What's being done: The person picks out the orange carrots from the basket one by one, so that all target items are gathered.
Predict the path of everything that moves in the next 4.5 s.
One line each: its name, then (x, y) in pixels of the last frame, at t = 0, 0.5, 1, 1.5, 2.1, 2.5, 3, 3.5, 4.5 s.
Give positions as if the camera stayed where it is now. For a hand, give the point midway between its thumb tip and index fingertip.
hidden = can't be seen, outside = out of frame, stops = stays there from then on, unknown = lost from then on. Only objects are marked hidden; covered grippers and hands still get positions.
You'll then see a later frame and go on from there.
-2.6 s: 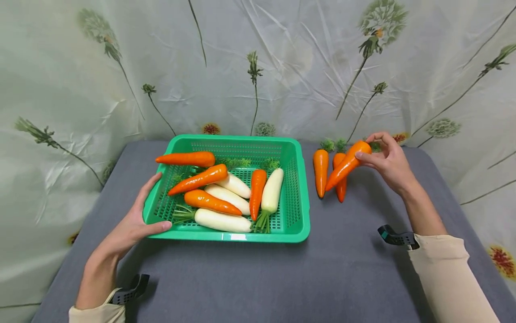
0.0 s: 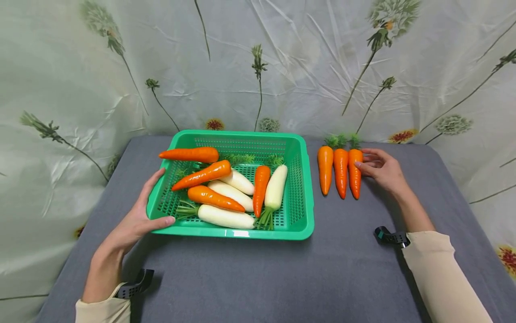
right hand: (359, 157) (362, 158) (366, 158) (362, 154) (340, 152) (324, 153) (308, 154) (284, 161) (245, 179)

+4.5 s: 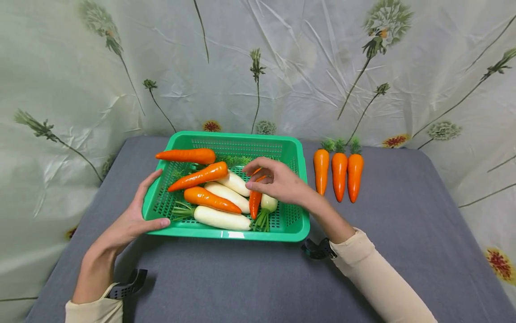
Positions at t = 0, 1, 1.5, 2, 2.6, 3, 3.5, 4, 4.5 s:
orange carrot: (210, 199) (210, 199) (210, 199) (210, 199) (211, 202) (216, 180) (222, 175) (238, 159) (259, 145)
right hand: (242, 180) (230, 197) (226, 205) (223, 211) (231, 211) (233, 191) (239, 190) (253, 172) (274, 160)

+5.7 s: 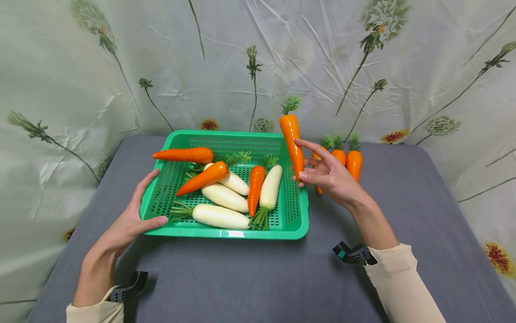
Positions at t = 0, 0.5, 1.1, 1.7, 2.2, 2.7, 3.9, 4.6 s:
orange carrot: (293, 144) (309, 143) (330, 147) (356, 154) (366, 162) (375, 167) (369, 172) (366, 172)
right hand: (297, 159) (310, 158) (331, 161) (354, 167) (365, 172) (373, 178) stops

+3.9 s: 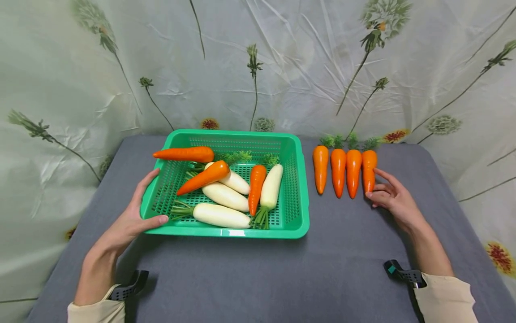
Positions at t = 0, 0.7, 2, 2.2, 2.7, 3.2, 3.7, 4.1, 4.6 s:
right hand: (370, 181) (371, 178) (326, 171) (318, 171) (300, 173) (281, 175) (264, 176) (259, 178) (252, 184)

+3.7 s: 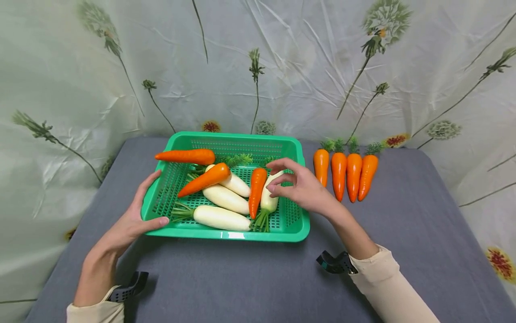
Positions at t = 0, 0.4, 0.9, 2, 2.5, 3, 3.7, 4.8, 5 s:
orange carrot: (257, 190) (257, 190) (256, 190) (251, 185) (251, 185) (249, 179) (255, 171) (283, 156) (290, 154)
right hand: (265, 179) (259, 180) (253, 187) (239, 189) (235, 190) (237, 195) (246, 191) (275, 177) (282, 175)

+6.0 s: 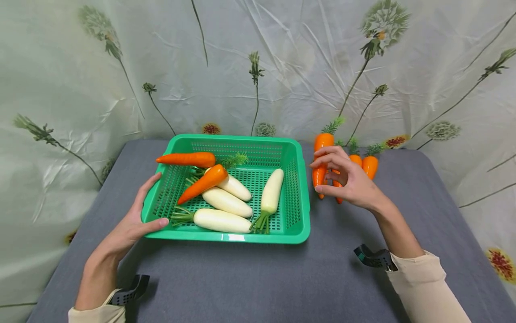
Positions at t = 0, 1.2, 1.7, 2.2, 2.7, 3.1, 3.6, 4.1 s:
orange carrot: (322, 159) (369, 165) (382, 169) (385, 176) (385, 177) (382, 177) (378, 176) (382, 178)
right hand: (314, 179) (362, 179) (373, 182) (376, 188) (376, 184) (385, 181) stops

